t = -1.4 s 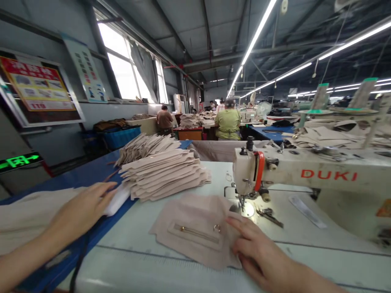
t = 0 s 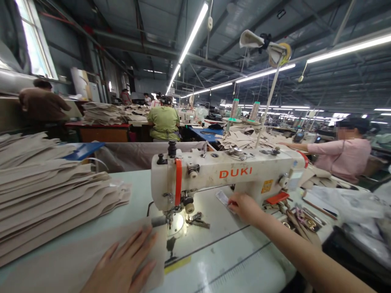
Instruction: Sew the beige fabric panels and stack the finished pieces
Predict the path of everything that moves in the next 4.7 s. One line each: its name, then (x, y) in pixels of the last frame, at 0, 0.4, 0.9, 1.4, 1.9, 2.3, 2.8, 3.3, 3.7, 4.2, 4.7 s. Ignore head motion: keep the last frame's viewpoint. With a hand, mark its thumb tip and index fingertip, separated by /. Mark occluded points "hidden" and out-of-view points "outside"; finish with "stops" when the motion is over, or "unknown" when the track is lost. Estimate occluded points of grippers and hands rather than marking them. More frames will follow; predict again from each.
beige zippered fabric panel: (86, 265) (87, 265) outside outside outside outside outside outside outside stops
small white label: (225, 200) (227, 202) (191, 245) (152, 260) (156, 250) (149, 254) (160, 242) (164, 251) stops
left hand: (149, 260)/(157, 237) (148, 262)/(156, 239) (149, 253)/(160, 238) (142, 256)/(148, 247) (146, 261)/(158, 258) (142, 254)/(151, 259) (151, 242)/(158, 249) (154, 248)/(162, 255) (151, 252)/(164, 255) (153, 252)/(164, 257) (150, 260)/(165, 256)
right hand: (232, 207)/(229, 209) (232, 201)/(231, 205) (195, 247)/(195, 257) (166, 257)/(166, 253) (153, 256)/(158, 236) (171, 253)/(164, 255) outside outside outside outside (170, 263)/(165, 264)

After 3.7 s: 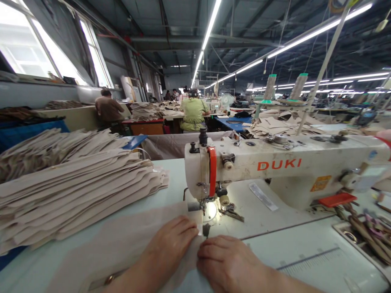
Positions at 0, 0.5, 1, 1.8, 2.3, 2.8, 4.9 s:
beige zippered fabric panel: (125, 259) (126, 260) (125, 261) (135, 250) (142, 238) (140, 241) (39, 179)
small white label: (200, 234) (200, 234) (200, 232) (205, 219) hidden hidden hidden
left hand: (189, 231)/(200, 236) (191, 232)/(201, 237) (189, 238)/(201, 237) (196, 232)/(206, 220) (198, 226)/(206, 216) (198, 227)/(207, 218) (83, 176)/(92, 167)
right hand: (203, 272)/(198, 271) (205, 271)/(199, 274) (206, 244)/(202, 244) (208, 224)/(208, 228) (209, 222)/(209, 225) (209, 223)/(208, 226) (213, 230)/(210, 242)

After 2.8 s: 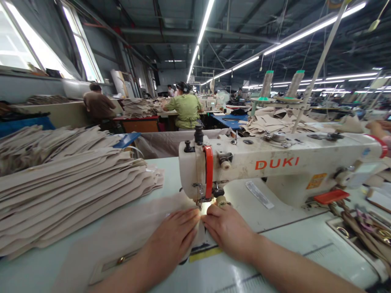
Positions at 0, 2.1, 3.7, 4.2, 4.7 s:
beige zippered fabric panel: (131, 247) outside outside stops
left hand: (194, 228)/(203, 218) (65, 178)/(77, 168) unknown
right hand: (205, 224)/(204, 226) (209, 231)/(206, 243) unknown

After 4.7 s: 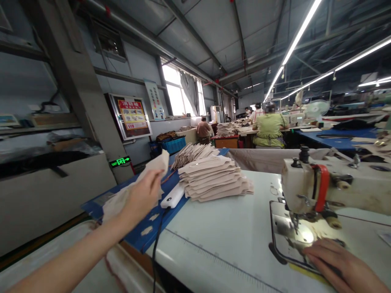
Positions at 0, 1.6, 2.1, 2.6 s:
beige zippered fabric panel: (136, 189) hidden hidden (237, 232)
beige zippered fabric panel: hidden hidden (139, 198) (151, 192)

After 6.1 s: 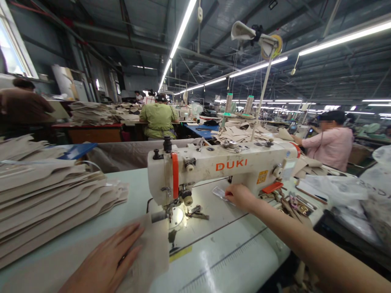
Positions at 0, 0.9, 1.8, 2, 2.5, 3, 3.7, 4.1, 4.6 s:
beige zippered fabric panel: (92, 265) outside outside outside outside outside outside outside outside
small white label: (221, 195) outside (161, 247) (163, 233) (164, 249) (165, 242) (165, 243) (165, 245) (165, 239)
left hand: (140, 248)/(142, 231) (160, 269)/(168, 255) (155, 255)/(162, 254) (152, 242)/(158, 245) (154, 249)/(156, 259) (157, 246)/(160, 253) (154, 247)/(163, 253) (154, 250)/(164, 253) (151, 259)/(166, 242)
right hand: (221, 195)/(225, 196) (175, 279)/(174, 292) (156, 250)/(161, 240) (169, 237)/(168, 233) (170, 259)/(169, 267) (171, 259)/(169, 268) (171, 259)/(171, 267) (172, 250)/(170, 259) (172, 243)/(169, 247)

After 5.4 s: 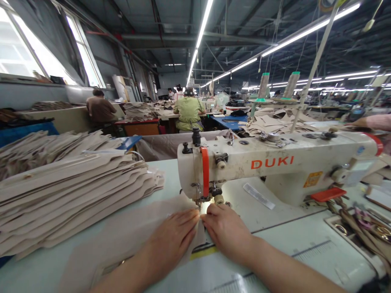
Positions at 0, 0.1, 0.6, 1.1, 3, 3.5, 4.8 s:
beige zippered fabric panel: (131, 248) (133, 246) (133, 248) (134, 240) (34, 182) stops
left hand: (193, 229)/(202, 218) (193, 228)/(202, 217) (193, 227)/(202, 218) (191, 218)/(199, 209) outside unknown

